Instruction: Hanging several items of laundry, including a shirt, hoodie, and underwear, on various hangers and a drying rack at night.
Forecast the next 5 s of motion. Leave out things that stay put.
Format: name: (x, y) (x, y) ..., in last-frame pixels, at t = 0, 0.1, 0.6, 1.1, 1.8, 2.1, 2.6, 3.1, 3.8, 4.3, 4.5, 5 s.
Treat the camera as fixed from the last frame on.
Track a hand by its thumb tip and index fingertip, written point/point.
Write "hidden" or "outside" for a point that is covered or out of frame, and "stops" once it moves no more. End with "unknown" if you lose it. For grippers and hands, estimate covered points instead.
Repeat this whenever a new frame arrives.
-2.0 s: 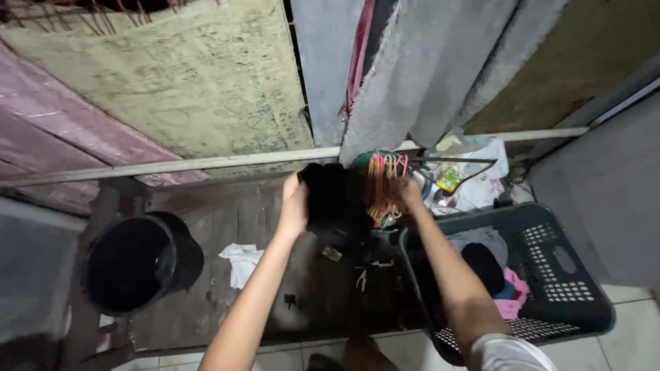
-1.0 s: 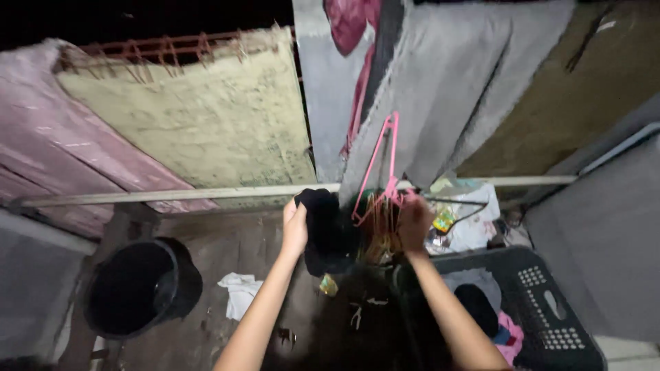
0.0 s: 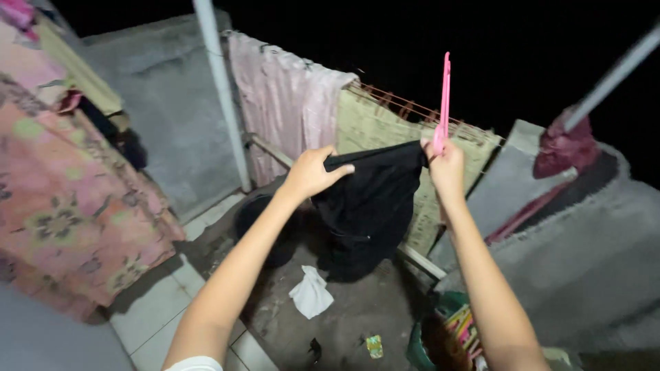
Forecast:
black cardigan: (369, 206) (354, 199) (273, 222) (260, 239) (237, 238) (233, 216) (242, 222) (258, 207) (107, 146) outside outside outside
pink plastic hanger: (443, 113) (415, 108) (350, 211) (299, 207) (261, 184) (229, 151) (232, 167) (225, 140) outside outside outside outside
left hand: (344, 159)/(329, 155) (329, 175)/(320, 165) (278, 152)/(275, 152) (277, 175)/(274, 158) (237, 167)/(207, 158) (191, 146)/(164, 140) (206, 167)/(186, 160) (160, 164)/(160, 155) outside outside outside outside
right hand: (424, 139)/(430, 155) (407, 137)/(413, 149) (357, 200)/(357, 219) (289, 189)/(286, 201) (280, 234)/(288, 218) (305, 185)/(304, 179) (257, 169)/(260, 156) (253, 127)/(256, 123) (29, 19)/(24, 6) outside outside outside

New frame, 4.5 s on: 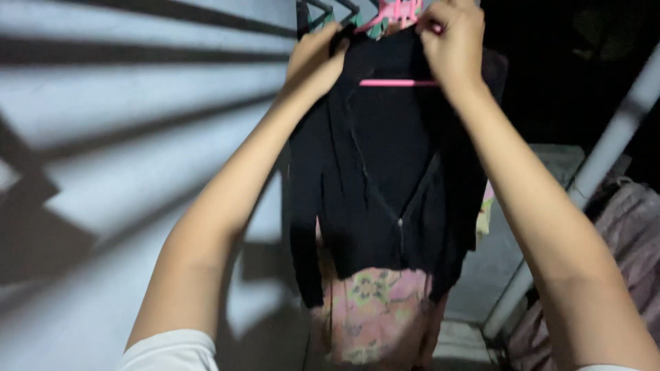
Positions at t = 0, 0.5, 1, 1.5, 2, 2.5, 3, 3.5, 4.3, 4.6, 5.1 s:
black cardigan: (387, 160) (384, 171) (384, 152) (388, 147) (388, 165) (390, 180) (390, 180) hidden hidden hidden hidden
pink plastic hanger: (398, 41) (391, 45) (396, 42) (399, 42) (398, 43) (417, 49) hidden hidden hidden hidden hidden
left hand: (346, 40)/(343, 29) (350, 50)/(342, 44) (359, 45)/(344, 49) (363, 41)/(346, 43) (365, 43)/(357, 40) (431, 152)/(416, 110) outside unknown
right hand: (427, 25)/(426, 18) (409, 39)/(414, 36) (413, 40)/(419, 37) (414, 36)/(420, 33) (413, 39)/(422, 29) (438, 139)/(470, 97) outside unknown

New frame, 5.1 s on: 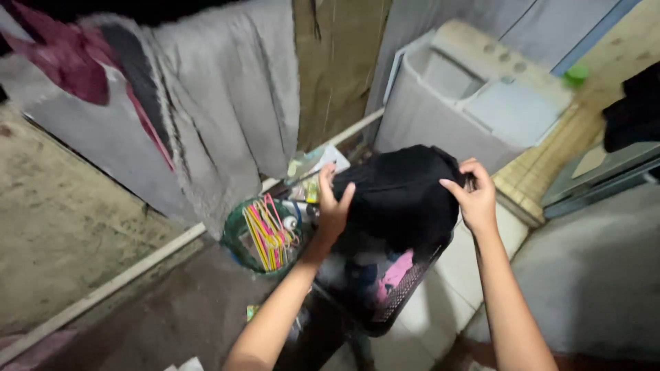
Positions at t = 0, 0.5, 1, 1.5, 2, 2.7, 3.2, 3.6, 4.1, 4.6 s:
black shorts: (400, 201) (355, 265) (335, 287) (406, 121) (522, 209) (632, 105) (615, 68) (637, 57) (617, 43) outside
left hand: (351, 184)/(339, 169) (386, 191)/(391, 189) (310, 181)/(284, 170) (306, 151)/(303, 143) (470, 106)/(470, 112) (603, 6)/outside outside outside outside outside
right hand: (441, 181)/(457, 175) (414, 222)/(428, 194) (417, 217)/(418, 214) (465, 183)/(456, 179) (520, 111)/(503, 114) (655, 13)/(623, 4) outside outside outside outside

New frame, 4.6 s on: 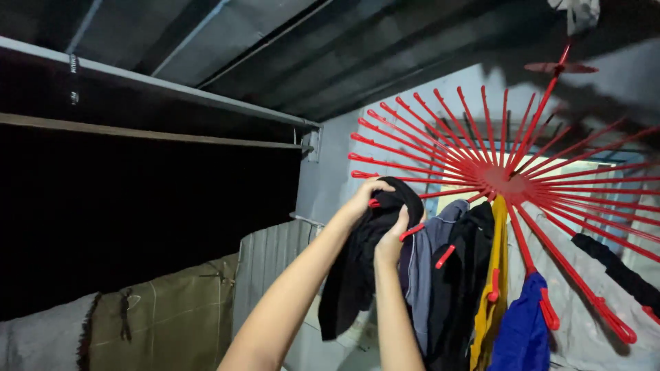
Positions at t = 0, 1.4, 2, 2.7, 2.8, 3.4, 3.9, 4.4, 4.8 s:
black shorts: (366, 247) (391, 282) (407, 257) (375, 282) stops
left hand: (382, 191)/(391, 191) (391, 235)/(391, 221) (398, 242)/(400, 227) outside/(237, 370) outside outside outside outside outside
right hand: (406, 208)/(401, 202) (427, 229)/(432, 221) (433, 247)/(441, 240) outside/(333, 350) outside outside outside outside outside

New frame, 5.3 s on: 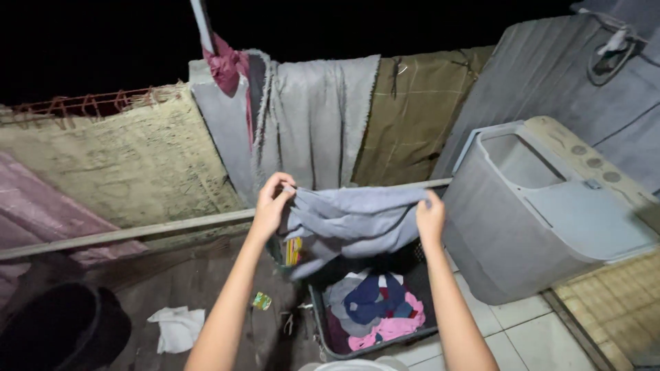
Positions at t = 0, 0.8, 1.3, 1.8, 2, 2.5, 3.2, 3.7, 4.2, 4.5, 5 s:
gray long-sleeved shirt: (353, 222) (332, 214) (379, 224) (369, 165) (359, 169) (357, 196) (299, 195) (306, 167) (293, 171) (248, 216) (242, 187)
left hand: (293, 188)/(291, 184) (261, 150)/(260, 145) (324, 245)/(334, 238) (321, 150)/(315, 133) (311, 139)/(307, 121) (308, 144)/(298, 126) (303, 184)/(295, 174) (286, 169)/(267, 155) (242, 145)/(229, 136) (133, 141)/(119, 137) (115, 142)/(107, 143)
right hand: (421, 199)/(422, 190) (425, 169)/(428, 165) (412, 141)/(400, 138) (435, 131)/(422, 100) (422, 120)/(421, 98) (394, 128)/(409, 106) (304, 185)/(300, 191) (281, 183)/(277, 178) (280, 197)/(272, 194) (280, 194)/(268, 193) (313, 153)/(305, 152)

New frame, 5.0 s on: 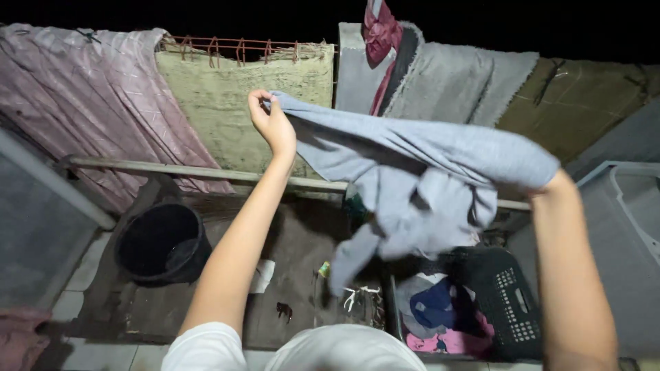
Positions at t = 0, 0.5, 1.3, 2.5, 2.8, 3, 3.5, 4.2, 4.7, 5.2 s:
gray long-sleeved shirt: (412, 180) (400, 154) (376, 183) (397, 163) (401, 164) (373, 177) (329, 186) (346, 180) (316, 185) (325, 188)
left hand: (276, 98)/(271, 97) (241, 52)/(235, 54) (371, 144)/(368, 126) (335, 153)/(326, 140) (324, 137)/(320, 137) (341, 129)/(349, 136) (311, 112)/(298, 113) (308, 160)/(319, 160) (303, 180)/(303, 170) (302, 182)/(305, 175)
right hand: (477, 158)/(463, 154) (549, 121)/(544, 117) (498, 76)/(495, 75) (632, 68)/(627, 77) unknown

